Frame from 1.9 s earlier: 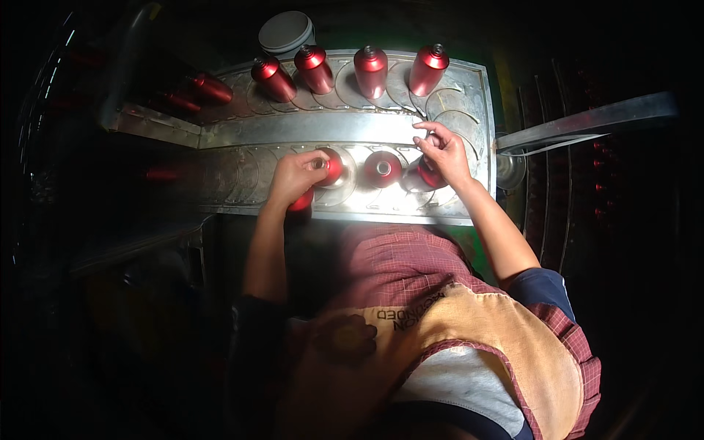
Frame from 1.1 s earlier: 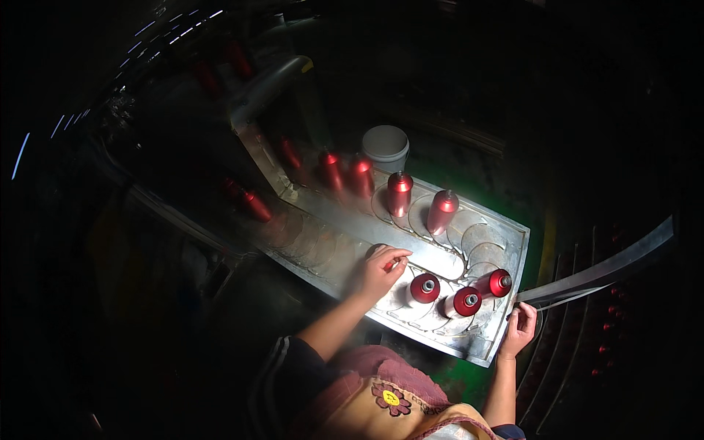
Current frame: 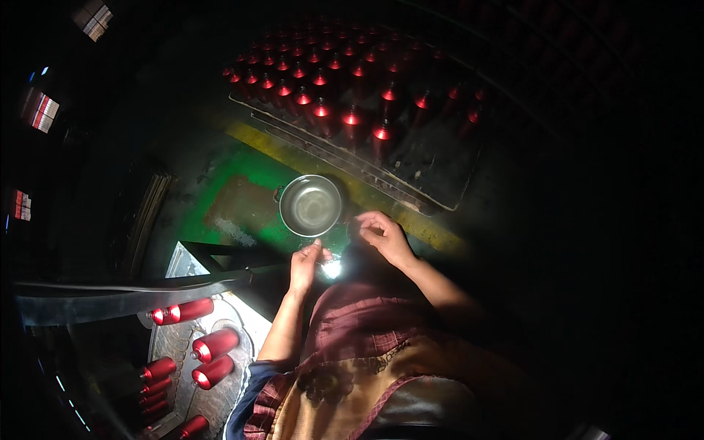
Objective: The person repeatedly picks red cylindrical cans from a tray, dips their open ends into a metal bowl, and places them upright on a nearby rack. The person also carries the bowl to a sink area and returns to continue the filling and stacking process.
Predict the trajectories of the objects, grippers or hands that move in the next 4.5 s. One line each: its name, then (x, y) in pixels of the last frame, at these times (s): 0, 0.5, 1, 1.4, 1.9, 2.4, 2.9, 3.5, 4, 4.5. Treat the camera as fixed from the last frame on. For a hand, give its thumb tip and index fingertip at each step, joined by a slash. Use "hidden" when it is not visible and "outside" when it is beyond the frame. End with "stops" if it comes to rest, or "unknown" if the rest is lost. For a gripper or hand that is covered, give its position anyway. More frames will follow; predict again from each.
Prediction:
red metal can: (352, 122) (352, 122) (347, 129) (296, 203) (255, 219) (320, 166) (372, 134) hidden hidden hidden
red metal can: (382, 139) (382, 139) (392, 135) (349, 183) (297, 203) (381, 139) (419, 148) (427, 152) (416, 181) (400, 221)
red metal can: (389, 99) (389, 99) (389, 99) (389, 99) (389, 99) (389, 99) (389, 99) (393, 109) (376, 139) (335, 267)
red metal can: (421, 107) (421, 107) (421, 107) (421, 107) (421, 107) (421, 107) (421, 107) (423, 115) (421, 133) (363, 217)
left hand: (317, 240)/(328, 254) (353, 136)/(352, 124) (357, 142)/(361, 130) (278, 187)/(290, 184) (254, 205)/(271, 196) (304, 153)/(306, 147) (379, 146)/(383, 135) (404, 110)/(398, 97) (380, 138)/(379, 132) (345, 279)/(334, 270)
right hand: (361, 234)/(358, 220) (383, 153)/(381, 133) (388, 147)/(383, 132) (358, 160)/(347, 165) (301, 180)/(288, 185) (383, 147)/(382, 131) (412, 161)/(407, 147) (426, 121)/(432, 117) (424, 132)/(425, 129) (375, 210)/(369, 205)

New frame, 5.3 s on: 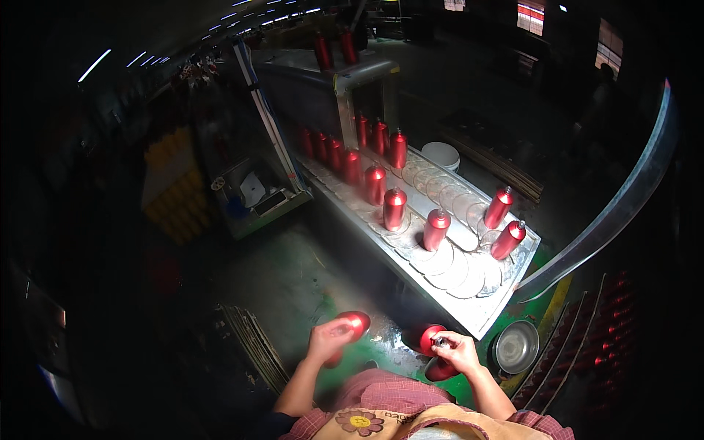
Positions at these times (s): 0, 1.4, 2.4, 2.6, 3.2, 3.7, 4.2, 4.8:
red metal can: (331, 355) (363, 125) (376, 114) (371, 109) (353, 95) (353, 95) hidden hidden
red metal can: (441, 368) (447, 259) (402, 147) (404, 136) (416, 131) stops
red metal can: (352, 326) (402, 137) (408, 143) (408, 143) (408, 143) (408, 143) hidden hidden
red metal can: (433, 340) (444, 193) (391, 100) (390, 103) stops
left hand: (352, 331)/(350, 325) (386, 111)/(390, 110) (381, 94)/(385, 93) (371, 91)/(373, 88) (367, 108)/(374, 107) (386, 114)/(394, 110) (433, 133)/(437, 131) (393, 196)/(397, 207)
right hand: (434, 350)/(434, 339) (464, 230)/(487, 229) (410, 114)/(418, 105) (407, 113)/(412, 109) (429, 119)/(436, 115) (408, 122)/(413, 114) (386, 276)/(395, 272) outside

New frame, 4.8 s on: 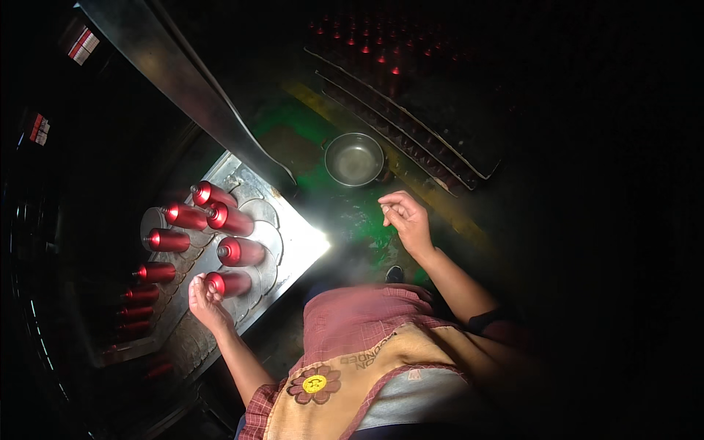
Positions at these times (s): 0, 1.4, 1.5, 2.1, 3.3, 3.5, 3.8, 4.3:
red metal can: (395, 77) (395, 77) (395, 77) (394, 80) (335, 127) (368, 101) (415, 77) (429, 76)
red metal can: hidden (432, 48) (432, 48) (433, 55) (387, 104) (429, 87) (462, 83) (459, 79)
left hand: (193, 277)/(200, 274) (397, 95)/(393, 87) (402, 93)/(398, 80) (406, 88)/(402, 78) (354, 127)/(352, 132) (368, 94)/(366, 94) (420, 89)/(421, 78) (420, 80)/(422, 68)
right hand: (385, 209)/(381, 202) (434, 74)/(432, 63) (433, 72)/(431, 59) (430, 67)/(426, 56) (394, 93)/(383, 94) (431, 85)/(427, 81) (453, 90)/(453, 79) (454, 78)/(454, 64)

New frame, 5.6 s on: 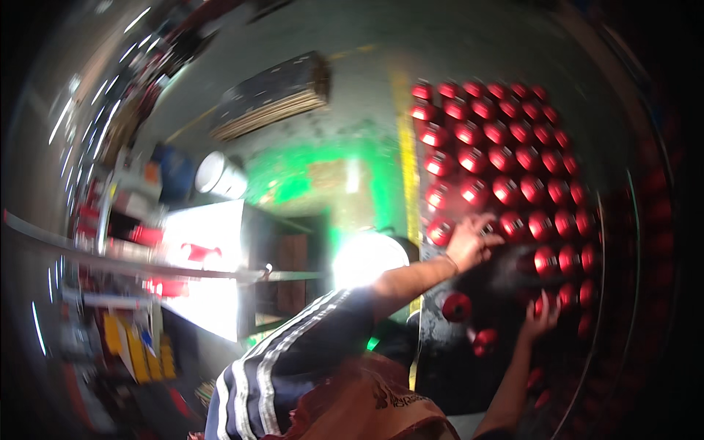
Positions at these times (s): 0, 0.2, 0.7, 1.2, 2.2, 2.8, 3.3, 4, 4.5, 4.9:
red metal can: (484, 340) (484, 340) (484, 340) (484, 340) (484, 340) (484, 340) (484, 340) (483, 342) (405, 366) (279, 381)
red metal can: (482, 229) (458, 239) (344, 269) (287, 284) (332, 289) (439, 350) (444, 354) hidden hidden hidden
red metal can: (538, 309) (541, 310) (423, 278) (360, 268) (410, 352) (464, 395) (456, 387) (471, 413) (454, 419) outside
red metal can: (511, 408) (511, 408) (511, 408) (511, 408) (511, 408) (511, 408) (511, 408) (508, 401) (475, 405) (377, 421)
left hand: (484, 252)/(499, 240) (452, 251)/(461, 225) (318, 251)/(338, 249) (288, 268)/(297, 267) (341, 250)/(360, 260) (440, 342)/(452, 337) (435, 351)/(447, 348) (479, 347)/(485, 335) (397, 367)/(407, 357) (280, 377)/(285, 372)
right hand: (536, 301)/(547, 292) (555, 315)/(570, 304) (426, 267)/(404, 259) (353, 252)/(333, 253) (455, 359)/(453, 339) (446, 384)/(463, 383) (441, 382)/(454, 377) (504, 403)/(514, 402) (471, 408)/(481, 404) (380, 424)/(390, 421)

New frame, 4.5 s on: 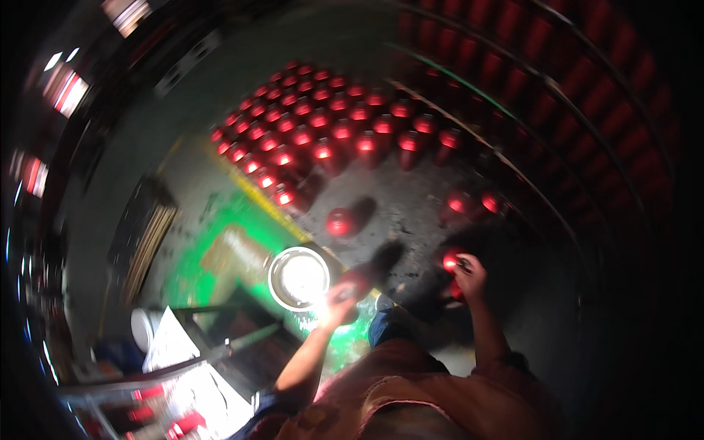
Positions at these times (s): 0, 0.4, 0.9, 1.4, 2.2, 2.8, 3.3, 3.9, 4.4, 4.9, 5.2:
red metal can: (351, 287) (290, 400) outside outside outside hidden (116, 416) (121, 418) (119, 430) stops
red metal can: hidden hidden outside outside outside hidden (115, 432) (119, 431) (116, 436) stops
red metal can: (456, 289) (409, 353) (333, 421) outside outside outside outside outside (191, 431) (161, 401) (161, 390)
red metal can: (452, 262) (379, 339) (291, 437) outside outside (174, 434) (177, 431) (176, 433) (158, 419) (136, 398) (140, 392)
left hand: (354, 298)/(352, 285) (296, 395)/(294, 387) outside outside outside (125, 436)/(120, 433) (131, 396)/(130, 391) (138, 398)/(137, 391) (124, 398)/(122, 394) outside outside
right hand: (455, 269)/(459, 259) (390, 342)/(391, 330) (305, 428)/(294, 422) outside outside (182, 437)/(175, 430) (184, 437)/(179, 430) (184, 439)/(179, 433) (164, 423)/(158, 416) (140, 396)/(136, 389) (140, 388)/(137, 381)

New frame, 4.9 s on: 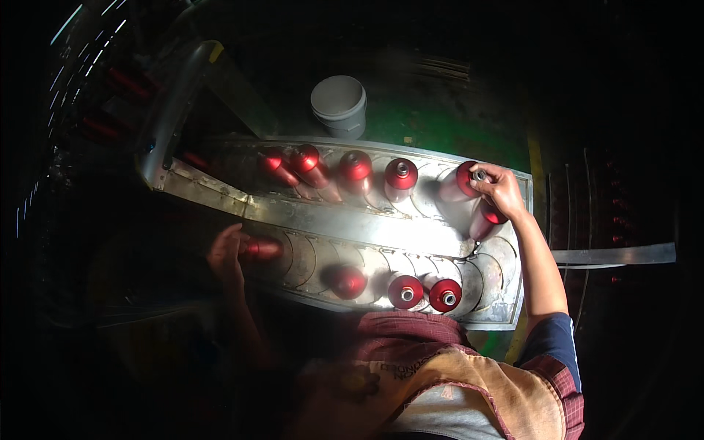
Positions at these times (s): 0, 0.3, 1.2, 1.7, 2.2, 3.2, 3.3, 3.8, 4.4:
red metal can: (487, 220) (466, 203) (467, 181) (467, 181) (467, 181) hidden hidden hidden hidden
red metal can: (463, 181) (439, 174) (436, 186) (436, 186) (436, 186) hidden hidden hidden hidden
red metal can: hidden hidden hidden hidden hidden (658, 256) (658, 256) (651, 253) (662, 271)
left hand: (236, 235)/(240, 225) (243, 275)/(246, 267) (428, 287)/(424, 275) (519, 294)/(523, 287) (607, 331)/(606, 329) (639, 265)/(639, 265) (639, 260)/(639, 257) (639, 243)/(644, 238) (650, 237)/(652, 229)
right hand: (475, 186)/(473, 175) (443, 172)/(441, 160) (553, 192)/(554, 179) (592, 281)/(595, 273) (611, 334)/(613, 326) (641, 298)/(642, 294) (643, 293)/(646, 289) (642, 251)/(646, 245) (652, 277)/(655, 272)

